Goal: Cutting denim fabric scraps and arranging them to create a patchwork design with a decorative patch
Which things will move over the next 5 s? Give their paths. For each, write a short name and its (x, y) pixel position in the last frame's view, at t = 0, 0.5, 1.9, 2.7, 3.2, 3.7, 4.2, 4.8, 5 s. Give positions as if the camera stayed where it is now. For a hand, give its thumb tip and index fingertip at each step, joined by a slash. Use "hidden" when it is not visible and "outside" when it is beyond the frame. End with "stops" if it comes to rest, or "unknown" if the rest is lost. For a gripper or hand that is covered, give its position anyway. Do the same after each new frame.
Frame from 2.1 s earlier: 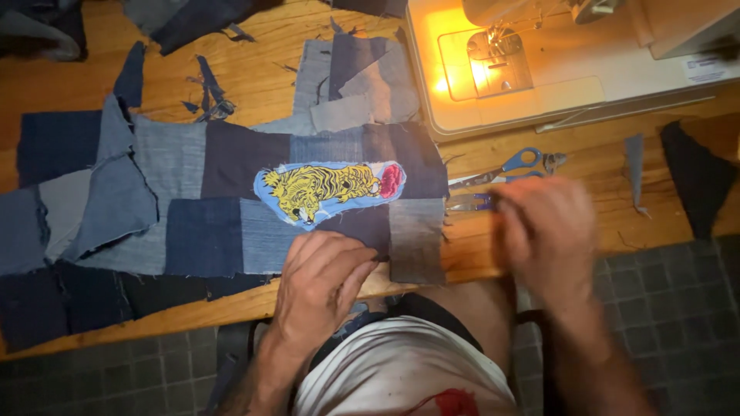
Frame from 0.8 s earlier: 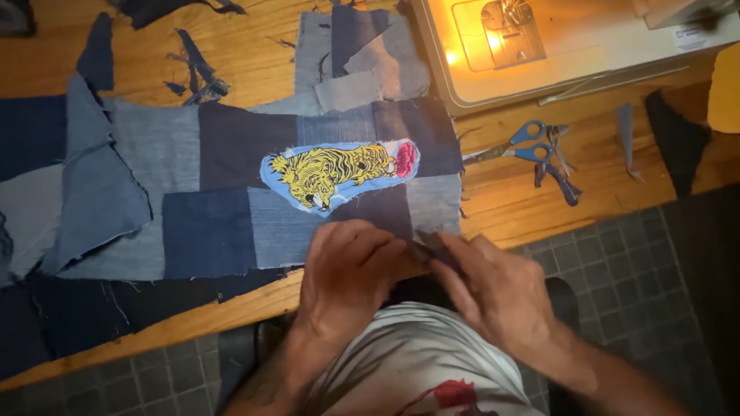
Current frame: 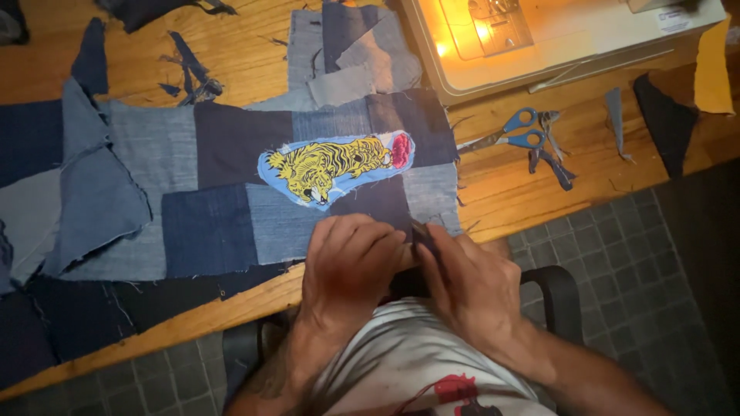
purple thread snips: (424, 240) (423, 241) (420, 235) (434, 213) (417, 205) (417, 202) (412, 207) stops
denim patchwork panel with tiger patch: (259, 187) (263, 187) (270, 183) (270, 183) (274, 179) (275, 174) stops
left hand: (410, 242)/(397, 248) (397, 237)/(400, 243) (403, 238)/(403, 240) (366, 215)/(368, 210) (394, 211)/(397, 203) (395, 211)/(397, 205) (400, 212)/(396, 202) stops
right hand: (425, 252)/(429, 226) (422, 251)/(430, 228) (418, 242)/(426, 220) (427, 224)/(438, 199) (414, 218)/(423, 194) (412, 220)/(421, 192) (411, 221)/(416, 201) (408, 218)/(421, 193) (406, 220)/(420, 193)

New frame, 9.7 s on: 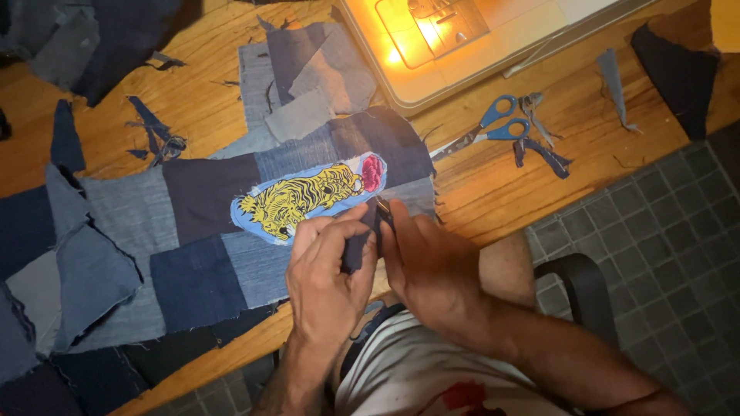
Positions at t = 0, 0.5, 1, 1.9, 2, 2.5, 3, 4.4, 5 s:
purple thread snips: (386, 215) (386, 220) (386, 219) (389, 218) (387, 214) (386, 212) (409, 220) (414, 226) hidden
left hand: (369, 235)/(366, 231) (368, 234)/(366, 231) (368, 235)/(365, 230) (364, 234)/(361, 232) (364, 235)/(361, 233) (367, 233)/(362, 231) (363, 207)/(363, 207) (364, 193)/(350, 198) (362, 179)/(352, 196)
right hand: (384, 230)/(394, 203) (385, 234)/(395, 209) (385, 232)/(395, 206) (388, 234)/(395, 205) (388, 233)/(393, 205) (386, 228)/(394, 203) (404, 228)/(405, 206) (412, 238)/(410, 205) (409, 269)/(414, 255)

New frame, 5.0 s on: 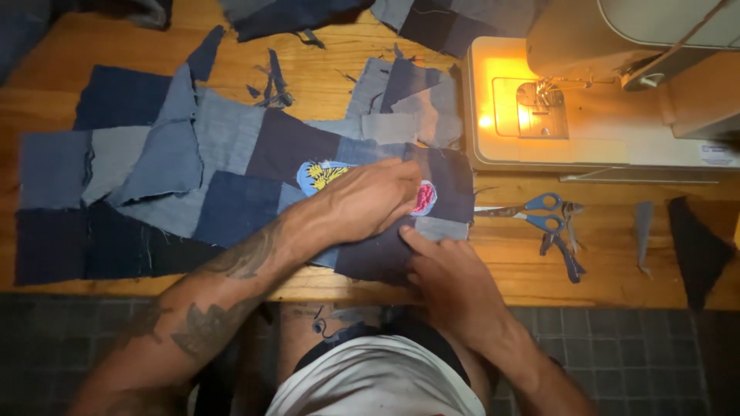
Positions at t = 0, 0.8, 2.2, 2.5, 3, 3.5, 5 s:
purple thread snips: hidden hidden hidden hidden (444, 230) (429, 245) (425, 240)
left hand: (415, 200)/(398, 211) (412, 213)/(407, 211) (416, 218)/(411, 216) (411, 214)/(405, 213) (412, 203)/(404, 211) stops
right hand: (409, 297)/(419, 287) (420, 284)/(405, 248) (422, 285)/(413, 286) (428, 286)/(414, 288) (436, 246)/(445, 221) (415, 239)/(426, 232) (416, 240)/(426, 225)

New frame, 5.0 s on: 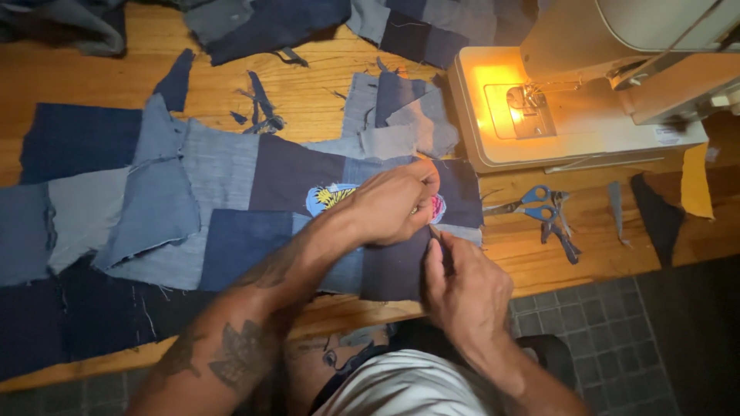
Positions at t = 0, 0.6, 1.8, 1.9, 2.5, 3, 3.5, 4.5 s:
purple thread snips: (443, 248) (448, 252) (446, 245) (447, 245) (455, 264) (465, 281) (467, 287) (501, 205)
left hand: (428, 210)/(411, 217) (420, 206)/(418, 207) (427, 205)/(415, 212) (424, 202)/(417, 206) (420, 223)/(424, 213) (432, 240)/(429, 218) (419, 229)/(409, 226) (432, 223)/(432, 230)
right hand: (435, 250)/(441, 234) (438, 247)/(441, 239) (440, 243)/(443, 232) (442, 245)/(446, 234) (446, 266)/(458, 248) (448, 306)/(458, 270) (453, 301)/(464, 286) (462, 209)/(474, 202)

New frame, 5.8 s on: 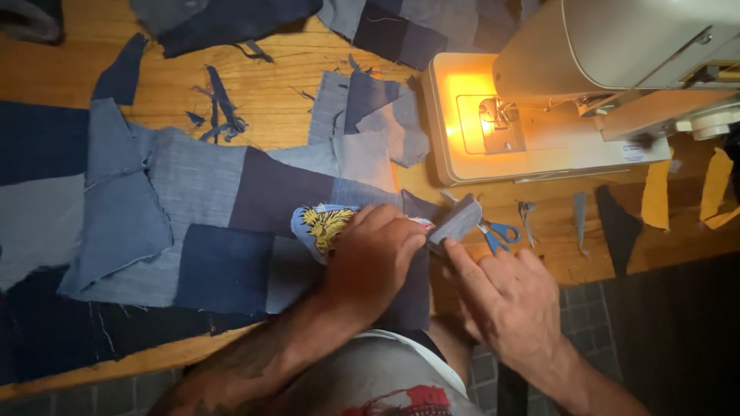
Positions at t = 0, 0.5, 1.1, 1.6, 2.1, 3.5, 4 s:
denim patchwork panel with tiger patch: (264, 231) (263, 233) (268, 233) (268, 234) (262, 242) (276, 242) (279, 242)
left hand: (420, 233)/(423, 235) (423, 235)/(425, 236) (423, 237)/(426, 238) (414, 234)/(421, 238) (421, 241)/(427, 240) (438, 259)/(435, 254) (443, 250)/(445, 245)
right hand: (454, 275)/(450, 243) (445, 283)/(451, 242) (449, 292)/(450, 241) (447, 278)/(461, 242) (446, 248)/(444, 236) (435, 258)/(441, 242) (448, 251)/(454, 246)

